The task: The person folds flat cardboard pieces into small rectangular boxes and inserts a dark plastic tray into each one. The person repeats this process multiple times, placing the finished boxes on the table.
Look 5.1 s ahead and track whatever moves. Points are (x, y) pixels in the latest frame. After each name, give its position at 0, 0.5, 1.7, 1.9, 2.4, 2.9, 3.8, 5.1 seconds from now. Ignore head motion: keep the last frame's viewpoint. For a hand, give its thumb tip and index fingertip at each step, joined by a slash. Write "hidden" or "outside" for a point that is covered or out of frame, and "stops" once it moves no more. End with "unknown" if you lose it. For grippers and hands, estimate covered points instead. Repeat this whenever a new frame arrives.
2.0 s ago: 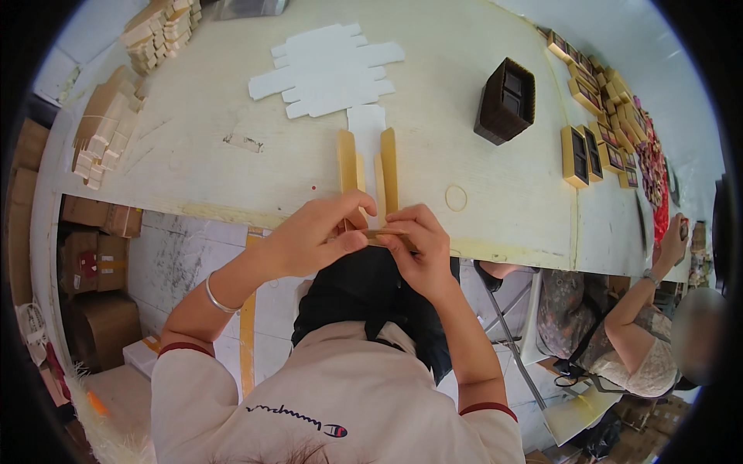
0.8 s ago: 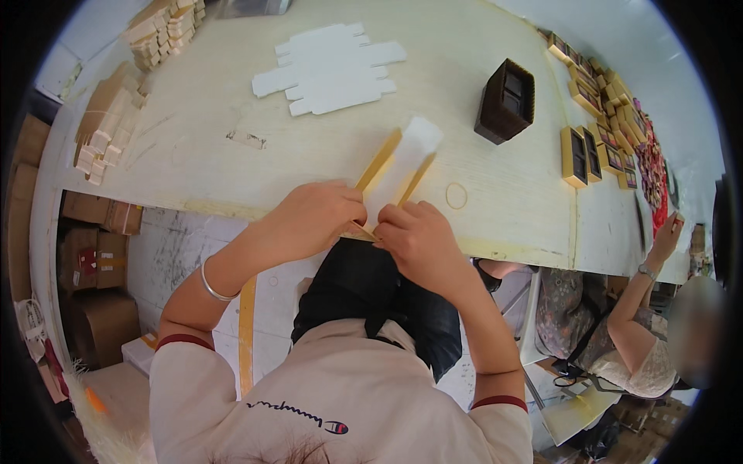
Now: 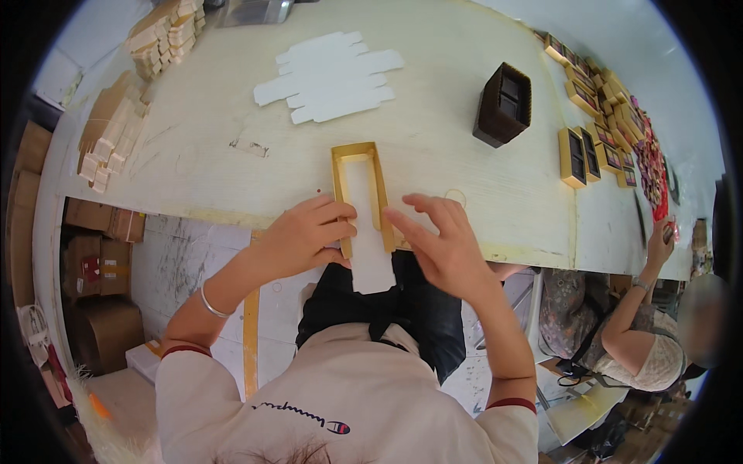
gold cardboard box: (361, 200) (363, 194) (357, 190) (357, 187) (370, 184) (372, 178) (376, 225) (387, 183)
dark plastic tray: (514, 96) (514, 96) (514, 96) (514, 96) (523, 95) (558, 80) (392, 186) (398, 177)
stack of dark plastic trays: (502, 107) (502, 107) (502, 107) (502, 107) (502, 107) (524, 98) (505, 108) (505, 108)
left hand: (345, 257)/(348, 234) (366, 246)/(363, 234) (359, 236)/(352, 230) (350, 247)/(348, 234) (343, 211)/(349, 181) (356, 204)/(357, 146) (360, 226)/(365, 163) (379, 209)/(403, 138)
right hand: (406, 244)/(390, 222) (375, 246)/(375, 233) (371, 242)/(371, 234) (376, 239)/(372, 238) (501, 136)/(502, 114) (534, 128)/(544, 128) (424, 208)/(422, 180) (424, 204)/(397, 179)

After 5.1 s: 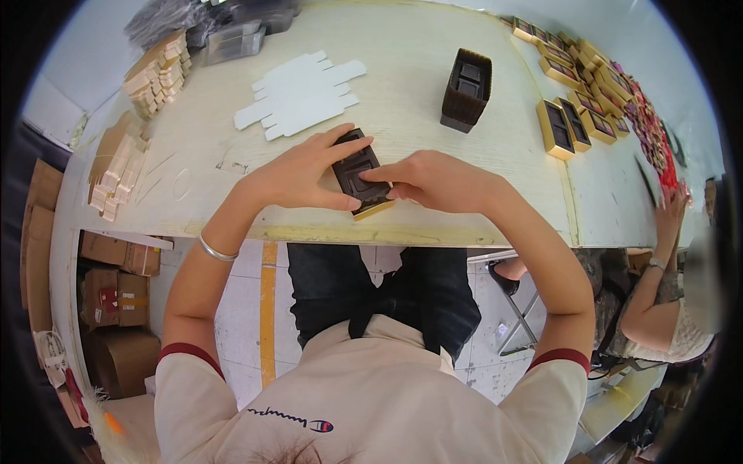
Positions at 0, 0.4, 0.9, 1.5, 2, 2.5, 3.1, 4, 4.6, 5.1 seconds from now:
gold cardboard box: (362, 186) (360, 182) (483, 165) (529, 116) (509, 119) stops
gold cardboard box: (301, 94) (301, 94) (301, 94) (301, 94) (296, 83) (291, 106) (334, 169) (351, 186) (358, 190) (367, 214)
dark plastic tray: (360, 173) (354, 172) (480, 145) (503, 96) hidden hidden hidden hidden hidden hidden
left hand: (352, 209)/(368, 139) (359, 221)/(361, 146) (196, 294)/(307, 227) (308, 225)/(327, 197) (299, 124)/(291, 121) (290, 123)/(281, 126) (332, 217)/(336, 208) (357, 224)/(361, 208) (349, 211)/(353, 203) (348, 197)/(353, 187)
right hand: (396, 198)/(366, 178) (383, 224)/(376, 186) (487, 209)/(497, 163) (520, 115)/(525, 93) (457, 170)/(452, 151) (448, 173)/(441, 155) (392, 226)/(375, 203) (400, 249)/(390, 223) (391, 218)/(387, 209) (421, 264)/(405, 226)

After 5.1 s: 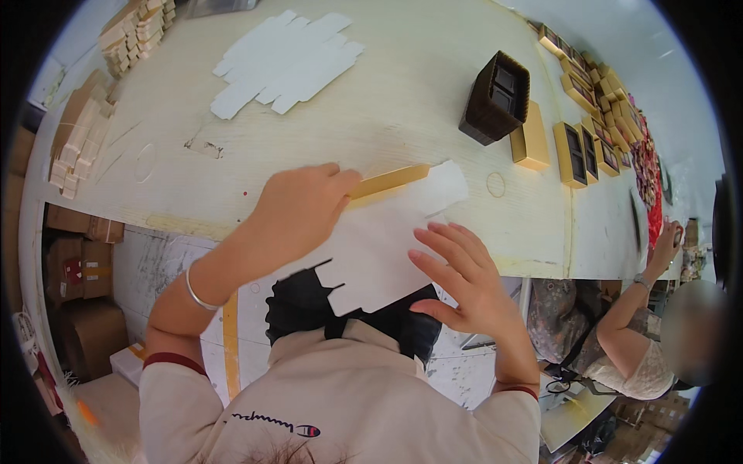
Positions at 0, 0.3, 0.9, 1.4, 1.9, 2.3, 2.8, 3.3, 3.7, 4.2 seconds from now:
gold cardboard box: (366, 226) (376, 217) (368, 215) (390, 212) (400, 204) (396, 198) (396, 194) (390, 189) (395, 193) (376, 184)
left hand: (343, 198)/(350, 186) (354, 188)/(368, 178) (355, 200)/(372, 188) (364, 246)/(373, 205) (362, 262)/(374, 245) (382, 260)/(386, 246) (392, 260)/(388, 244) (388, 235)/(390, 221) (370, 252)/(371, 243) (349, 225)/(348, 208)
right hand: (417, 288)/(410, 249) (411, 253)/(409, 225) (385, 239)/(383, 229) (401, 248)/(404, 232) (397, 267)/(412, 258) (397, 261)/(403, 250) (415, 271)/(398, 249) (405, 252)/(401, 231) (395, 261)/(397, 245) (430, 228)/(435, 224)

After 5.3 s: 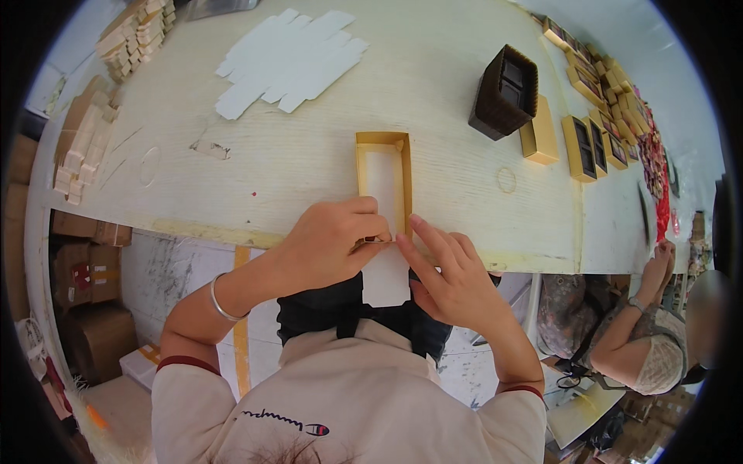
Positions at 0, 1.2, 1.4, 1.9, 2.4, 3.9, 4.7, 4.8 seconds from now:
gold cardboard box: (384, 189) (396, 187) (384, 189) (402, 193) (401, 194) (405, 197) (388, 181) (388, 182)
dark plastic tray: (518, 80) (518, 80) (518, 80) (519, 81) (532, 81) (423, 189) (393, 173) (392, 174)
left hand: (382, 246)/(378, 242) (384, 246)/(379, 240) (369, 260)/(393, 217) (370, 217)/(396, 156) (384, 227)/(397, 153) (359, 211)/(382, 150) (388, 229)/(405, 154) (387, 225)/(407, 154)
right hand: (424, 274)/(400, 237) (404, 254)/(399, 243) (413, 244)/(401, 236) (523, 116)/(521, 114) (524, 99)/(538, 97) (451, 221)/(451, 179) (419, 225)/(412, 199) (423, 225)/(413, 200)

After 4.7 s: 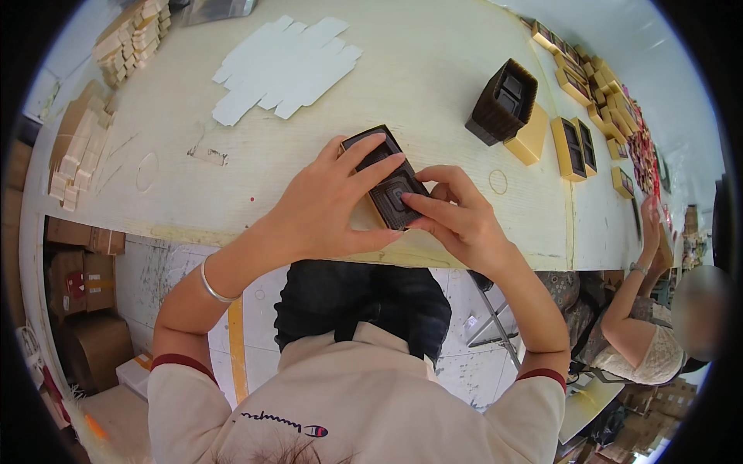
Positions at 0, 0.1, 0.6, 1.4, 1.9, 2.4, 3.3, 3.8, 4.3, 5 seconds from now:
gold cardboard box: (382, 186) (382, 187) (381, 185) (385, 189) (587, 134) stops
gold cardboard box: (286, 67) (286, 67) (286, 67) (286, 67) (284, 69) (358, 196) (365, 206) (349, 227) (373, 232) (371, 220)
dark plastic tray: (387, 177) (386, 178) (387, 178) (388, 185) (581, 137) (591, 133) stops
left hand: (383, 232)/(398, 159) (381, 228)/(400, 159) (376, 233)/(396, 163) (370, 246)/(372, 155) (307, 117)/(294, 101) (294, 255)/(305, 248) (344, 231)/(341, 224) (318, 209)/(332, 179) (354, 201)/(378, 183) (362, 204)/(385, 190)
right hand: (412, 228)/(406, 202) (417, 227)/(406, 203) (427, 230)/(403, 207) (385, 241)/(401, 187) (578, 159)/(595, 136) (410, 291)/(412, 277) (392, 241)/(392, 234) (403, 295)/(393, 252) (391, 295)/(398, 276) (380, 242)/(384, 235)

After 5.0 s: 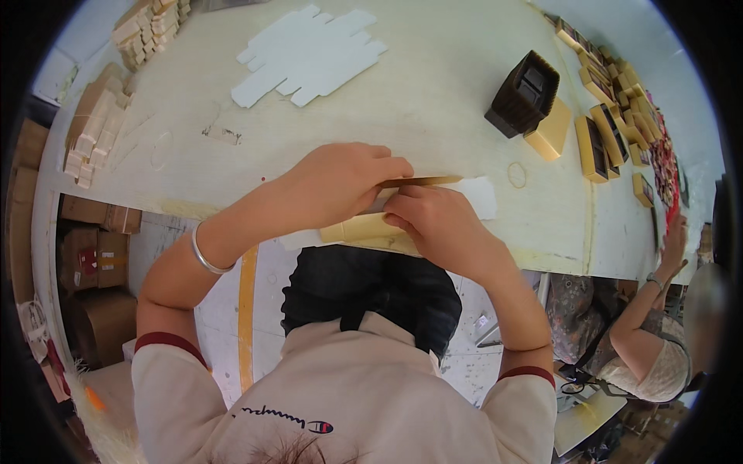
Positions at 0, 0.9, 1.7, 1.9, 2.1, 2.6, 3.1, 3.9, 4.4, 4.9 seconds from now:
gold cardboard box: (383, 206) (412, 206) (403, 186) (404, 186) (416, 188) (402, 179) (416, 190) (393, 194) (397, 196) (395, 190)
left hand: (375, 189)/(399, 176) (336, 287)/(367, 247) (398, 249)/(393, 241) (401, 252)/(398, 234) (401, 268)/(398, 225) (394, 228)/(397, 198) (382, 248)/(371, 234) (356, 248)/(372, 232) (370, 273)/(370, 249) (387, 249)/(379, 243)
right hand: (392, 230)/(396, 222) (412, 277)/(417, 248) (425, 278)/(413, 243) (429, 275)/(413, 242) (413, 261)/(407, 245) (418, 242)/(412, 210) (415, 243)/(412, 225) (409, 270)/(416, 249) (406, 258)/(414, 252) (419, 281)/(401, 253)

